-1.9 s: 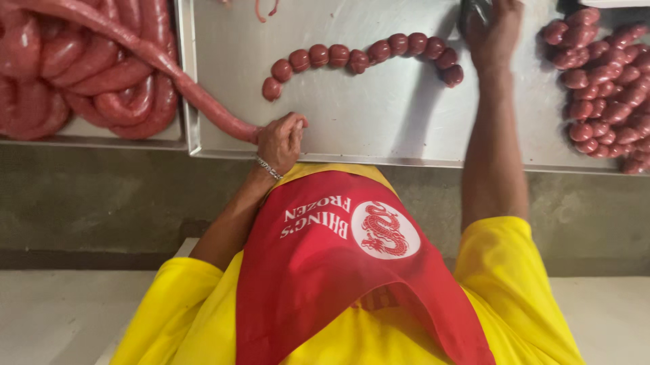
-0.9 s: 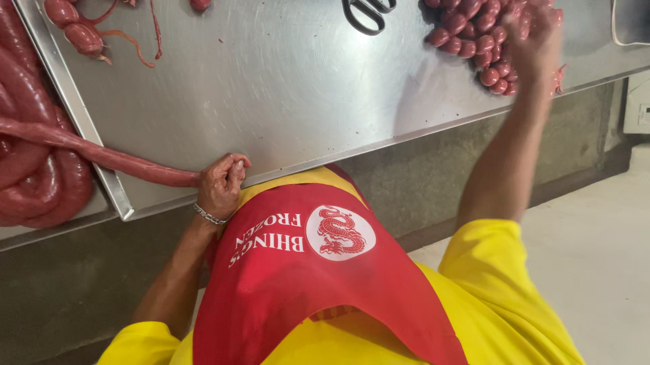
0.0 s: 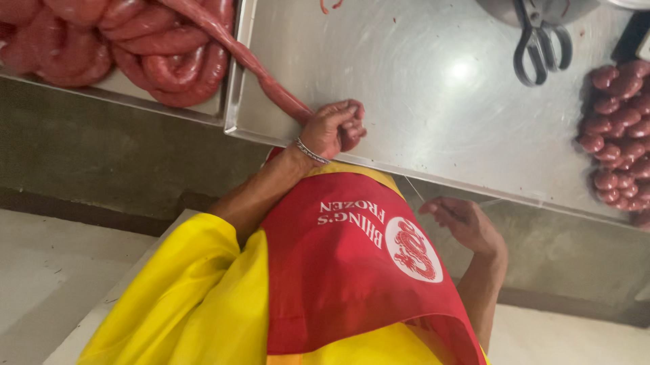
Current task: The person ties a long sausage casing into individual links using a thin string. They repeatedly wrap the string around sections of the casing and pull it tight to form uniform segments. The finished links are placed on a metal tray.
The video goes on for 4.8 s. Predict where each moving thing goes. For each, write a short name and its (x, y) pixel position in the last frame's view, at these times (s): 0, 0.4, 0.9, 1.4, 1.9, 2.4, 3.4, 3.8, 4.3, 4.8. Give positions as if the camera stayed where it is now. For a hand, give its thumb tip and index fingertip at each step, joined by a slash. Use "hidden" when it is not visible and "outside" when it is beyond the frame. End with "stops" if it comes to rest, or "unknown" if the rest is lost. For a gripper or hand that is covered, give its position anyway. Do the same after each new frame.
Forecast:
long stuffed sausage casing: (262, 77) (270, 72) (286, 81) (288, 70) (283, 71) (279, 76) (278, 63) (279, 86) (338, 97) (350, 102)
thin string: (414, 190) (378, 166) (391, 127) (423, 163) (384, 148) (399, 157) (431, 150) (444, 147) stops
left hand: (354, 109)/(356, 115) (375, 126)/(376, 135) (382, 142)/(390, 114) (386, 120)/(390, 130) (394, 130)/(399, 126) (377, 123)/(379, 132) (337, 134)/(348, 96) (343, 140)/(334, 120) (222, 57)/(208, 44) (253, 85)/(253, 72)
right hand: (440, 204)/(430, 202) (387, 178)/(386, 178) (407, 123)/(410, 125) (454, 168)/(460, 174) (381, 159)/(381, 147) (418, 163)/(417, 165) (530, 165)/(558, 162) (344, 137)/(350, 119) (517, 194)/(534, 180) (542, 191)/(566, 162)

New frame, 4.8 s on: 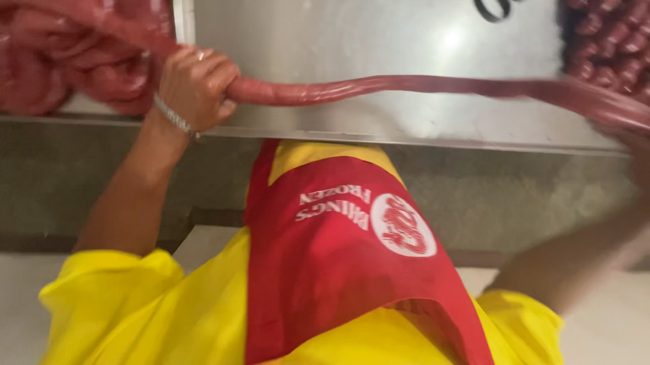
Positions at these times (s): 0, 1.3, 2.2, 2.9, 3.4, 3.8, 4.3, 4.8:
long stuffed sausage casing: (325, 92) (353, 105) (321, 111) (334, 101) (333, 110) (324, 118) (355, 119) (236, 86)
left hand: (226, 97)/(222, 84) (291, 114)/(279, 112) (286, 110)/(280, 105) (244, 93)/(219, 94) (212, 97)/(194, 96) (231, 137)/(210, 125) (337, 129)/(329, 106) (85, 19)/(79, 29)
right hand: (543, 140)/(563, 105) (285, 117)/(299, 108) (342, 97)/(352, 101) (387, 108)/(401, 114) (394, 115)/(403, 114) (391, 103)/(404, 113) (467, 147)/(483, 134) (293, 27)/outside

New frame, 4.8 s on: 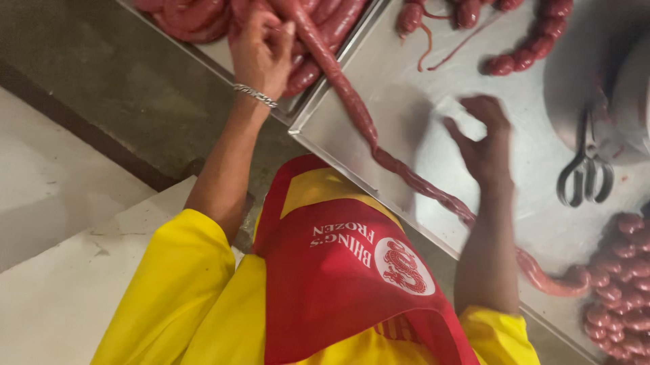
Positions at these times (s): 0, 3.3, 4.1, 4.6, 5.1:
long stuffed sausage casing: (371, 137) (402, 101) (423, 162) (435, 167) (448, 195)
left hand: (292, 25)/(278, 27) (383, 121)/(368, 69) (417, 117)/(423, 85) (433, 208)/(439, 197) (441, 218)/(441, 209)

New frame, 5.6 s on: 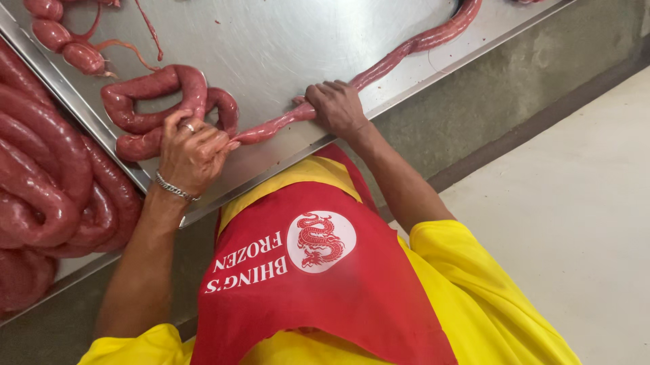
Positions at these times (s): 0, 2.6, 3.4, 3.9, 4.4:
long stuffed sausage casing: (232, 124) (203, 127) (206, 110) (202, 124) (202, 122)
left hand: (234, 144)/(222, 147) (263, 108)/(248, 112) (298, 112)/(268, 78) (278, 112)/(253, 109) (257, 105)/(251, 105)
right hand: (292, 101)/(311, 101) outside (367, 39)/(375, 48) (335, 35)/(347, 39) (317, 56)/(317, 42)

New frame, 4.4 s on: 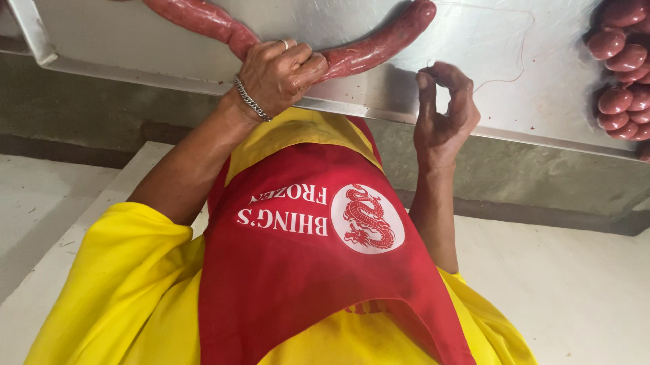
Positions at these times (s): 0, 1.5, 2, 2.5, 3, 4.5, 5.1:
long stuffed sausage casing: (242, 43) (243, 40) (216, 35) (208, 21) (199, 27) (223, 32) (216, 23)
thin string: (524, 43) (524, 43) (524, 43) (524, 43) (524, 43) (470, 149) (469, 138)
left hand: (318, 69)/(312, 66) (318, 67)/(315, 64) (319, 76)/(308, 59) (324, 74)/(312, 56) (283, 76)/(267, 59) (396, 43)/(381, 65) (391, 54)/(401, 46)
right hand: (422, 74)/(436, 64) (431, 42)/(435, 37) unknown

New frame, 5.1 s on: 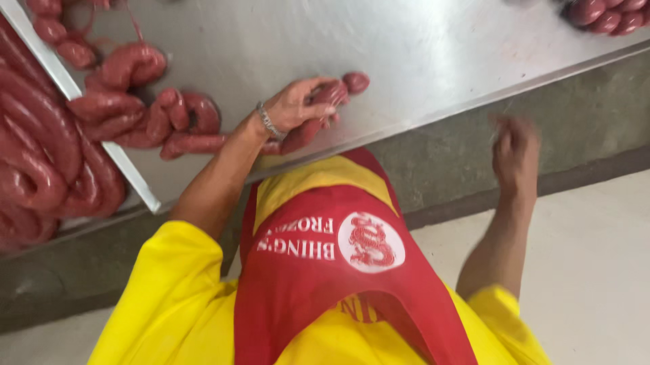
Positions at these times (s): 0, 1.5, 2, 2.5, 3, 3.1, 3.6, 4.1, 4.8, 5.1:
long stuffed sausage casing: (208, 143) (222, 140) (223, 138) (205, 141) (221, 136) (217, 132) (215, 148) (229, 132) (211, 144) (216, 137)
thin string: (477, 114) (351, 104) (417, 167) (449, 152) (345, 139) (407, 127) (404, 183) (300, 115) (412, 171) (528, 107)
left hand: (331, 98)/(342, 85) (325, 92)/(329, 100) (319, 88)/(323, 106) (299, 89)/(317, 88) (311, 83)/(312, 112) (314, 84)/(314, 113) (304, 78)/(320, 97) (315, 96)/(317, 101) (304, 83)/(311, 98) (302, 110)/(310, 86)
right hand: (498, 129)/(488, 123) (360, 96)/(357, 68) (460, 170)/(457, 168) (496, 137)/(488, 140) (368, 147)/(360, 115) (457, 156)/(451, 133) (430, 186)/(430, 188) (330, 123)/(306, 97) (443, 191)/(439, 185) (508, 116)/(501, 111)

